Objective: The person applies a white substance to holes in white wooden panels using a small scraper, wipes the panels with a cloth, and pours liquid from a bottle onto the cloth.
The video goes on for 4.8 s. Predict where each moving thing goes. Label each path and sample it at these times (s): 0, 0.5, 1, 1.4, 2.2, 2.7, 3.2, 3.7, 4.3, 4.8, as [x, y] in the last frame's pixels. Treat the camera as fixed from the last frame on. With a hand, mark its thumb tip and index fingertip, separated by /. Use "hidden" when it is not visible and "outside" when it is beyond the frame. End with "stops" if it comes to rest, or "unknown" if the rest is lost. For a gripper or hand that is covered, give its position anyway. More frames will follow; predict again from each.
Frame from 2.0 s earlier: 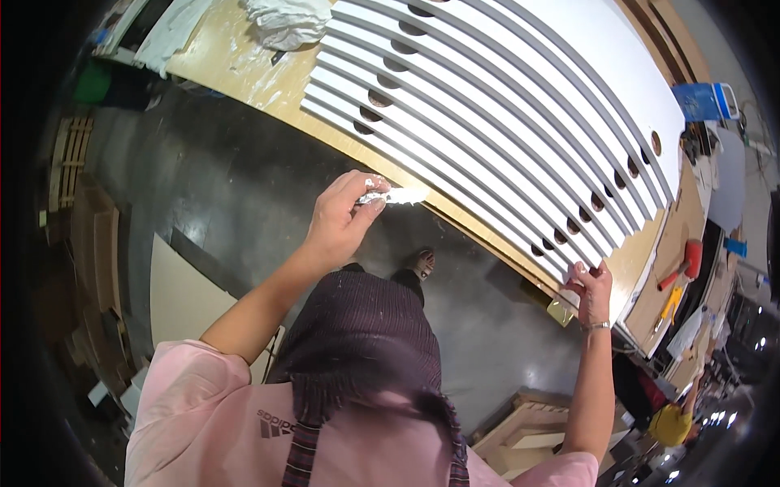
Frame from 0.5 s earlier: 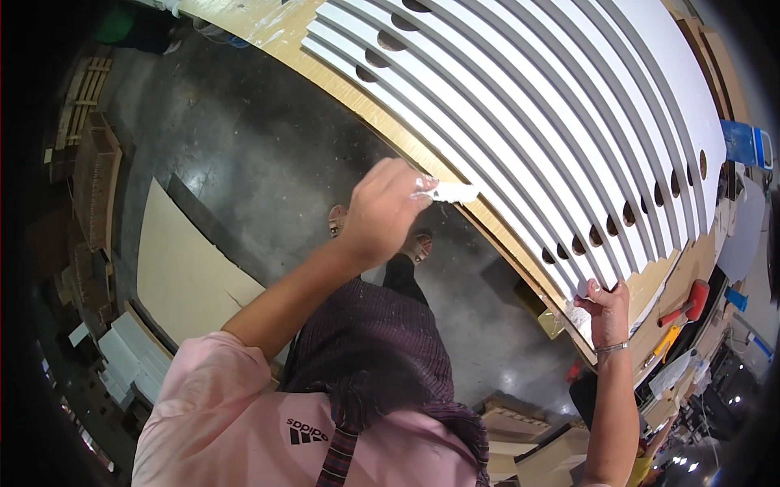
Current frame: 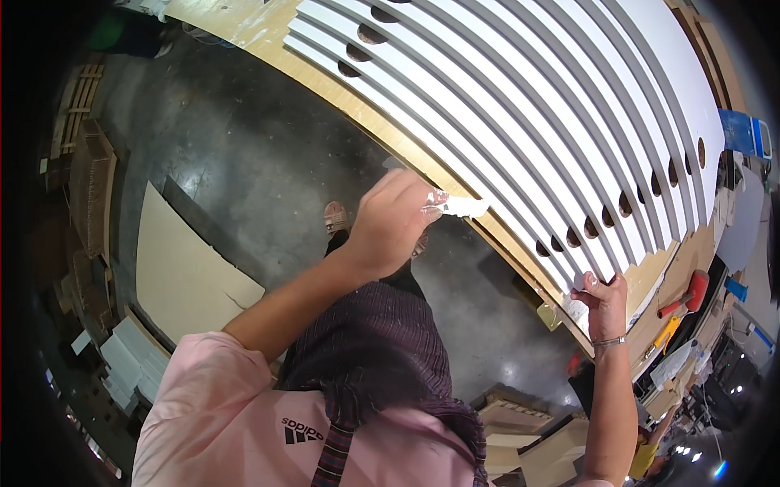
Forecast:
small putty-covered scraper: [458, 206] [468, 212] [470, 215] [487, 233] [488, 238] [501, 245] [515, 260] [539, 289] [546, 283] [538, 281]
left hand: [435, 210]/[436, 198] [444, 218]/[446, 207] [444, 219]/[449, 212] [463, 233]/[466, 224] [462, 236]/[466, 227] [474, 245]/[479, 237] [490, 260]/[495, 253] [521, 289]/[528, 281] [527, 289]/[533, 282] [520, 284]/[526, 277]
right hand: [588, 269]/[592, 261] [586, 268]/[591, 263] [583, 265]/[588, 261] [583, 262]/[589, 260] [584, 262]/[587, 264] [582, 256]/[581, 263] [580, 254]/[579, 257] stops

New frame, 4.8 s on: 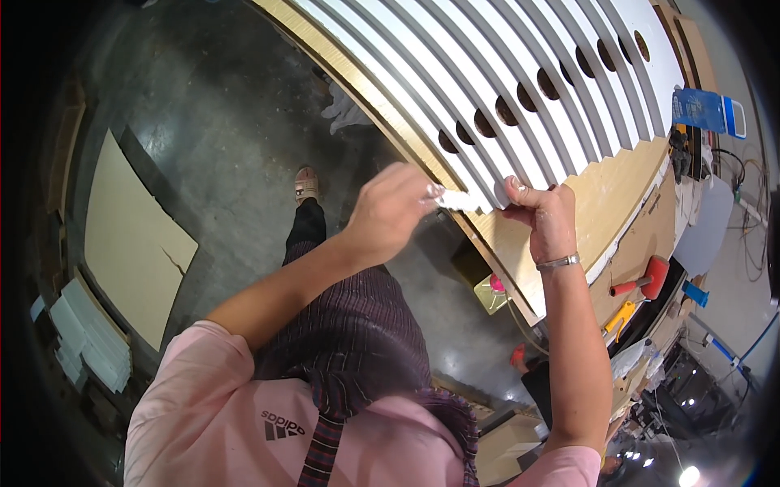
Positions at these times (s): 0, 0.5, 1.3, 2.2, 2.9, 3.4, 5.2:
small putty-covered scraper: [452, 198] [423, 162] [404, 155] [460, 220] [463, 214] [442, 190] [469, 222]
left hand: [430, 201]/[436, 191] [401, 174]/[407, 167] [377, 158]/[376, 148] [437, 216]/[443, 206] [440, 215]/[447, 205] [418, 196]/[424, 187] [444, 219]/[455, 208]

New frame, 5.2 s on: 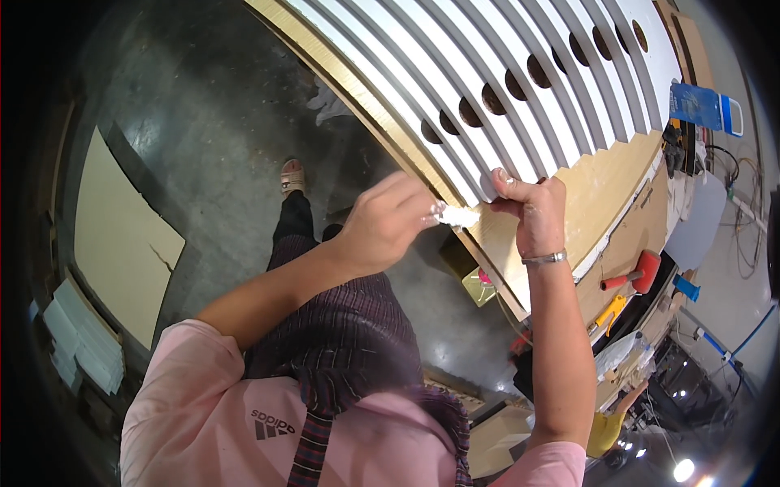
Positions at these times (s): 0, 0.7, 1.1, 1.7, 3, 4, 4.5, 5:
small putty-covered scraper: [453, 215] [315, 157] outside hidden hidden hidden hidden hidden
crumpled white cloth: hidden hidden hidden hidden hidden [402, 127] [434, 153] outside
left hand: [428, 213]/[439, 202] [287, 175]/[295, 155] unknown
right hand: [495, 172]/[498, 178] [485, 171]/[494, 169] [491, 190]/[508, 181] [496, 236]/[499, 242] [496, 213]/[504, 200] [489, 175]/[496, 175] stops

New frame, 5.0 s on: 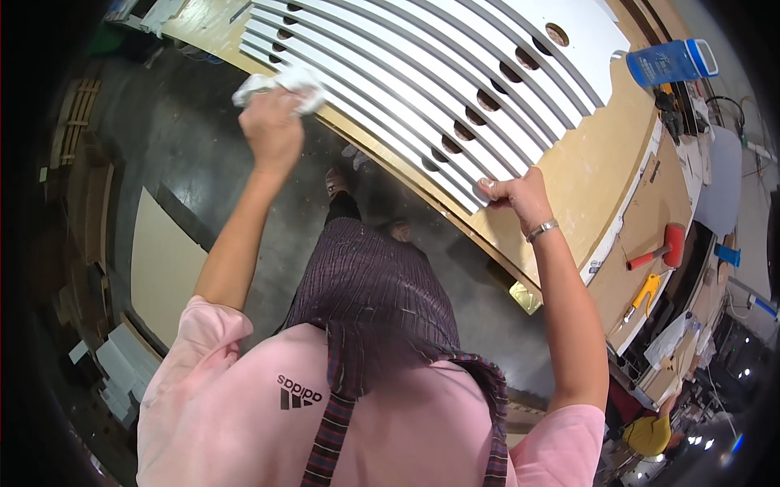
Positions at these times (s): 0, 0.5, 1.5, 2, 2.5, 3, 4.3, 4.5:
crumpled white cloth: [283, 89] [240, 76] [354, 117] [264, 64] [296, 87] [370, 138] [232, 111] [245, 108]
stack of white wooden panels: [439, 63] [439, 63] [439, 63] [439, 63] [439, 63] [439, 63] [428, 30] [428, 33]
left hand: [308, 113]/[324, 101] [236, 66]/[243, 59] [368, 131]/[369, 130] [284, 76]/[284, 75] [323, 107]/[324, 102] [376, 164]/[377, 166] [243, 85]/[234, 56] [260, 83]/[252, 52]
right hand: [484, 183]/[492, 184] [489, 186]/[497, 178] [500, 190]/[508, 180] [497, 190]/[509, 186] [493, 189]/[505, 181] [495, 186]/[506, 179] [511, 181]/[502, 185] [520, 181]/[515, 186]

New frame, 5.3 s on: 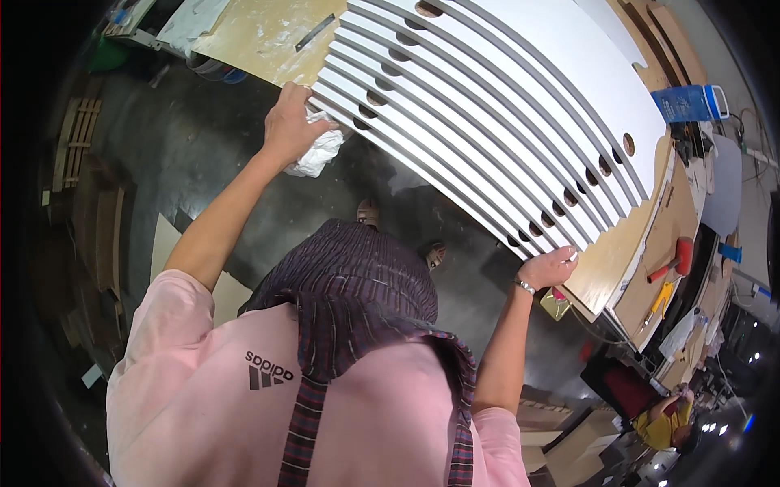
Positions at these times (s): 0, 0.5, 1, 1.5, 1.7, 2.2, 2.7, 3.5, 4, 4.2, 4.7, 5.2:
crumpled white cloth: [317, 146] [295, 73] outside outside outside outside [348, 129] [391, 121] [506, 179] [537, 144] [598, 130] [676, 202]
stack of white wooden panels: [494, 122] [511, 89] [518, 102] [507, 113] [500, 112] [502, 109] [492, 100] stops
left hand: [331, 122]/[312, 94] [310, 45]/[306, 36] outside [527, 24]/[524, 24] [526, 26]/[522, 29] outside [345, 73]/[351, 81] [374, 141]/[378, 115] [487, 213]/[474, 175] [405, 84]/[411, 54] outside outside
right hand: [574, 246]/[568, 248] [559, 255]/[560, 255] [530, 263]/[539, 258] [526, 266]/[533, 257] [529, 267]/[534, 263] [544, 262]/[547, 263] [557, 251]/[563, 247] [633, 194]/[633, 197] [575, 212]/[568, 174] [566, 163]/[567, 134] [613, 144]/[627, 138] [684, 221]/[700, 213]

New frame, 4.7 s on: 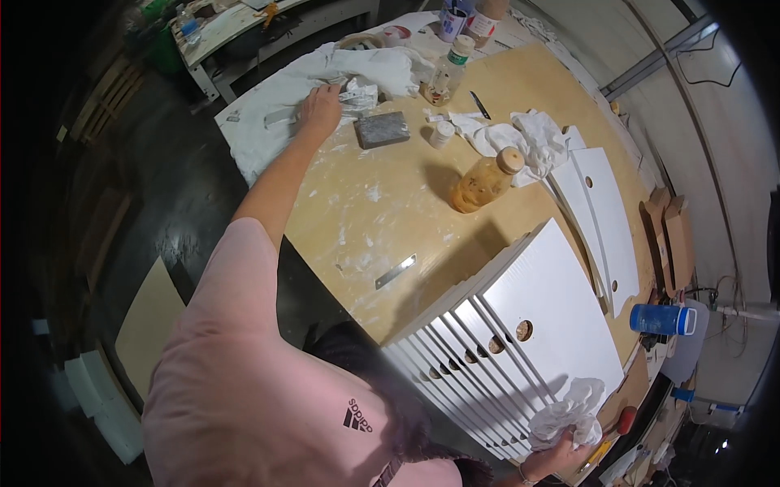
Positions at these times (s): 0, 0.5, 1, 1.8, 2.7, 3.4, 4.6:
small putty-covered scraper: [341, 93] [338, 108] [533, 396] [535, 425] [536, 426] [533, 427] [424, 423]
crumpled white cloth: [570, 414] [604, 440] [626, 366] [607, 359] [604, 360] [605, 359] [575, 383]
left hand: [337, 101]/[340, 90] [335, 100]/[339, 104] [517, 400]/[527, 391] [517, 430]/[532, 426] [520, 432]/[532, 426] [516, 432]/[526, 425] [416, 434]/[418, 426]
right hand: [574, 426]/[585, 419] [603, 453]/[617, 444] [616, 383]/[627, 368] [592, 366]/[605, 359] [594, 368]/[606, 361] [596, 368]/[608, 359] [576, 399]/[582, 387]

